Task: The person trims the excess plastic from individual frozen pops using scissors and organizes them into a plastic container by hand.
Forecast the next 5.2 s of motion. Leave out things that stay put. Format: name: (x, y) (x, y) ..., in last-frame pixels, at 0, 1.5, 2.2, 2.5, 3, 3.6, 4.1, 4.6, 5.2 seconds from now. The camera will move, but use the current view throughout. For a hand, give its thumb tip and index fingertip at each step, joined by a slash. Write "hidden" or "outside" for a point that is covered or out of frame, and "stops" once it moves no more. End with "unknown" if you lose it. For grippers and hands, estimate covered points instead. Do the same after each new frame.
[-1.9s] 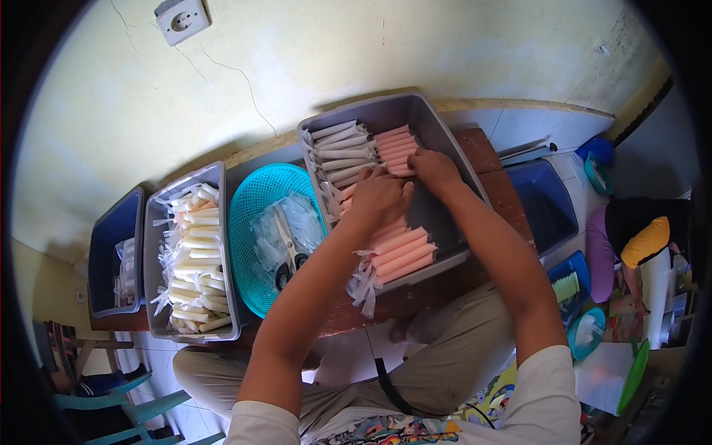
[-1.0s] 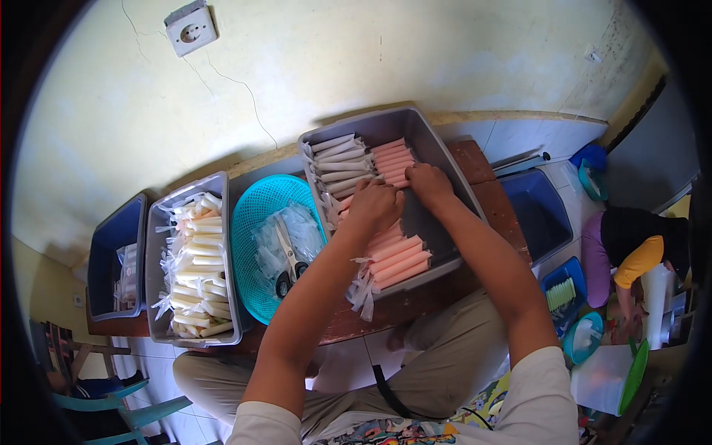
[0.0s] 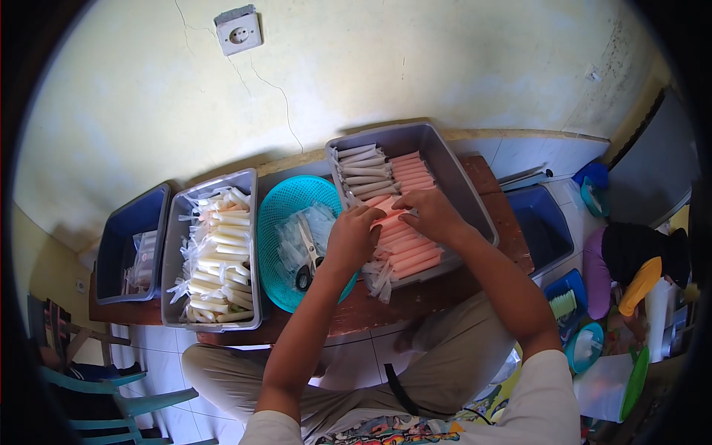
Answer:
black-handled scissors: (311, 251) (311, 251) (311, 251) (311, 251) (308, 248) (307, 251) (298, 261) (298, 267) (299, 267)
pink frozen pop: (388, 218) (350, 205) (275, 224) (263, 224) (269, 238) (272, 236) (241, 232) (260, 245) (264, 248)
left hand: (376, 228)/(380, 215) (335, 202)/(330, 175) (272, 235)/(271, 215) (263, 242)/(260, 221) (271, 255)/(265, 235) (273, 253)/(267, 233) (240, 244)/(235, 225) (254, 257)/(256, 239) (255, 258)/(260, 240)
right hand: (402, 217)/(396, 206) (357, 213)/(348, 189) (277, 231)/(277, 211) (269, 234)/(268, 219) (313, 269)/(317, 255) (305, 278)/(314, 248) (296, 308)/(293, 248) (301, 312)/(290, 250) (294, 310)/(292, 250)

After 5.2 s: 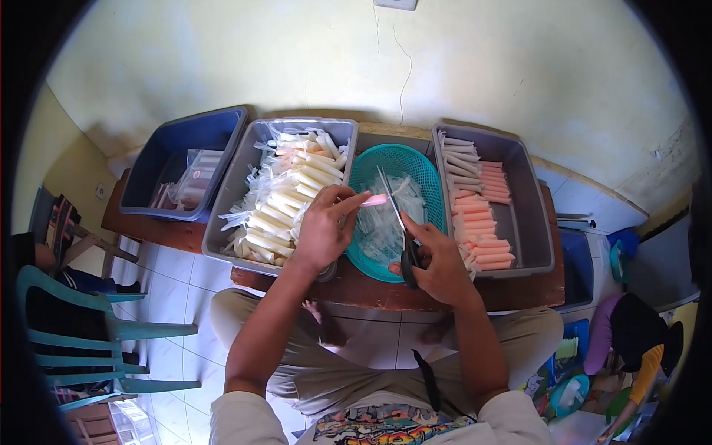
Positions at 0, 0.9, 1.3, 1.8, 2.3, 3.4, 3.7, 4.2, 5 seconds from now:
black-handled scissors: (404, 231) (399, 232) (403, 214) (387, 216) (385, 218) (400, 222) stops
pink frozen pop: (369, 201) (365, 201) (365, 199) (362, 201) (368, 199) (437, 190) (475, 196) (509, 197) (506, 200)
left hand: (352, 209)/(370, 192) (349, 211)/(364, 193) (347, 211)/(361, 193) (346, 211)/(359, 194) (353, 208)/(364, 192) (429, 204)/(425, 177) (461, 207)/(459, 182) (488, 189)/(487, 173) (496, 198)/(493, 194)
right hand: (387, 272)/(400, 213) (383, 272)/(399, 219) (383, 247)/(405, 202) (379, 240)/(395, 207) (377, 242)/(392, 213) (433, 221)/(442, 198) (471, 217)/(478, 203) (509, 212)/(512, 202) (513, 204)/(508, 201)

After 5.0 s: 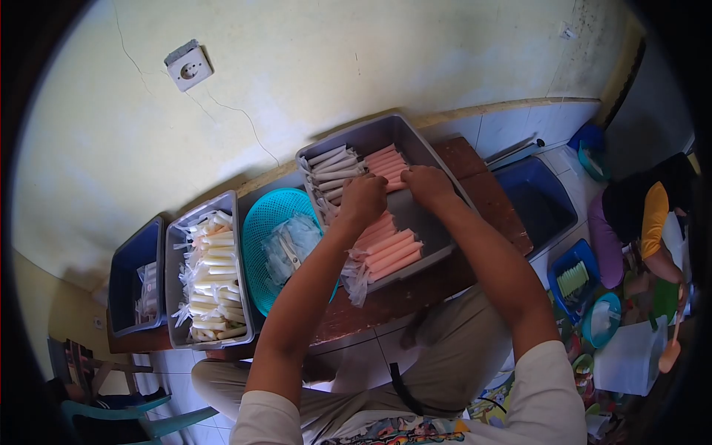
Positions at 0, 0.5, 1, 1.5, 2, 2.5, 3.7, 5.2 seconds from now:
pink frozen pop: hidden hidden hidden hidden hidden hidden (375, 239) (253, 245)
left hand: (386, 188)/(384, 184) (403, 202)/(397, 196) (411, 207)/(391, 200) (411, 210)/(391, 203) (395, 196)/(392, 197) (380, 186)/(382, 177) (371, 249)/(367, 236) (247, 245)/(245, 232)
right hand: (413, 182)/(408, 181) (404, 186)/(404, 183) (407, 185)/(405, 180) (407, 183)/(406, 179) (411, 179)/(405, 173) (398, 179)/(394, 163) (394, 245)/(387, 233) (250, 253)/(249, 238)

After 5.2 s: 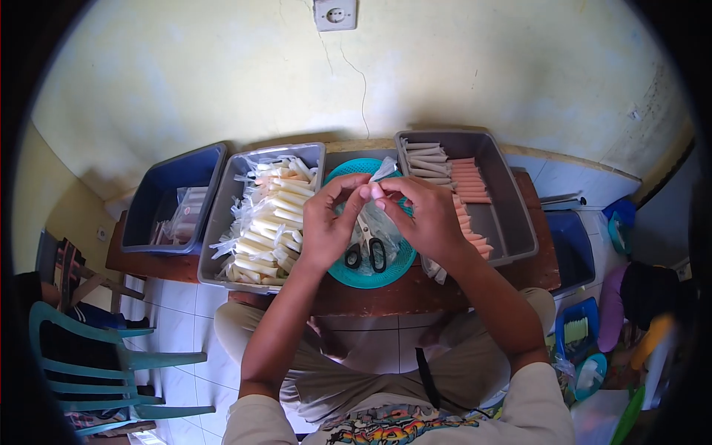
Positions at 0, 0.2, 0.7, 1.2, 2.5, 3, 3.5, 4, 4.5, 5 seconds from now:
pink frozen pop: (377, 195) (355, 200) (338, 207) (337, 208) (333, 200) (318, 196) (317, 199) (338, 214) stops
left hand: (367, 194)/(367, 181) (345, 210)/(346, 193) (340, 222)/(336, 205) (336, 220)/(332, 205) (333, 213)/(330, 199) (319, 206)/(316, 191) (313, 210)/(313, 191) (330, 227)/(335, 206) (332, 229)/(334, 211) (331, 227)/(335, 211)
right hand: (378, 201)/(380, 187) (357, 197)/(358, 184) (337, 211)/(339, 199) (359, 230)/(363, 209) (359, 253)/(374, 225) (358, 264)/(372, 217) (365, 282)/(362, 223) (362, 275)/(364, 218) (356, 271)/(365, 218) (355, 267)/(369, 223)

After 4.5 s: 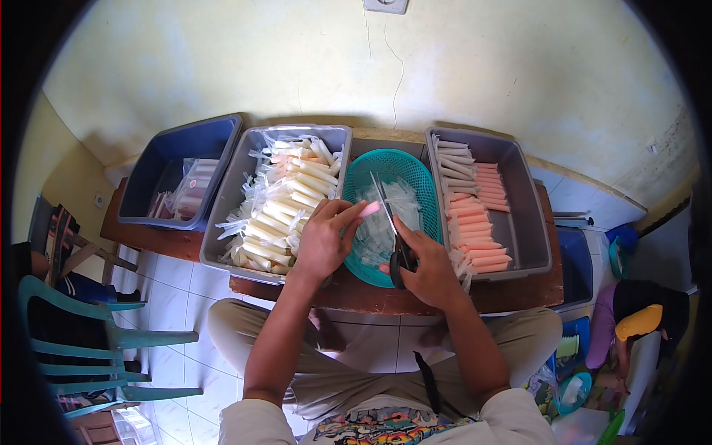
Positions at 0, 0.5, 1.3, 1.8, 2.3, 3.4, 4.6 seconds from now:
black-handled scissors: (395, 231) (394, 234) (395, 218) (386, 216) (382, 224) (381, 225) hidden
pink frozen pop: (367, 210) (366, 209) (365, 207) (363, 209) (368, 209) (367, 205) (488, 206)
left hand: (359, 222)/(364, 203) (357, 220)/(363, 203) (355, 218)/(360, 200) (353, 220)/(358, 202) (358, 221)/(364, 202) (359, 217)/(361, 200) (462, 200)/(466, 185)
right hand: (380, 269)/(395, 214) (379, 266)/(396, 220) (375, 247)/(398, 202) (376, 245)/(394, 208) (376, 245)/(391, 211) (372, 240)/(383, 214) (487, 218)/(490, 207)

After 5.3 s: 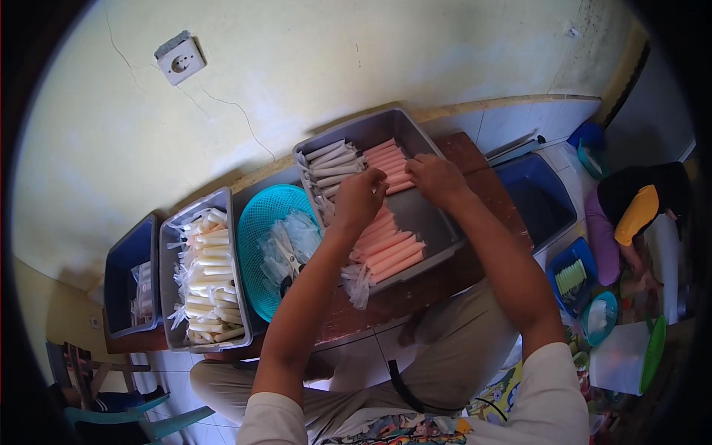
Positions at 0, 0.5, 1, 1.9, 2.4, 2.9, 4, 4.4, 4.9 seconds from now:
pink frozen pop: (396, 176) (399, 189) (397, 190) (399, 192) (396, 195) hidden hidden hidden hidden
left hand: (386, 184)/(382, 176) (397, 199)/(391, 193) (403, 204)/(394, 202) (401, 202)/(393, 203) (381, 187)/(383, 180) (350, 225)/(354, 214) (350, 226)/(347, 209) (346, 227)/(348, 212) (342, 222)/(342, 203)
right hand: (416, 174)/(412, 172) (412, 183)/(411, 183) (410, 184)/(409, 182) (413, 180)/(413, 182) (407, 182)/(406, 178) (382, 217)/(378, 206) (372, 210)/(368, 198) (371, 212)/(365, 204) (368, 208)/(363, 201)

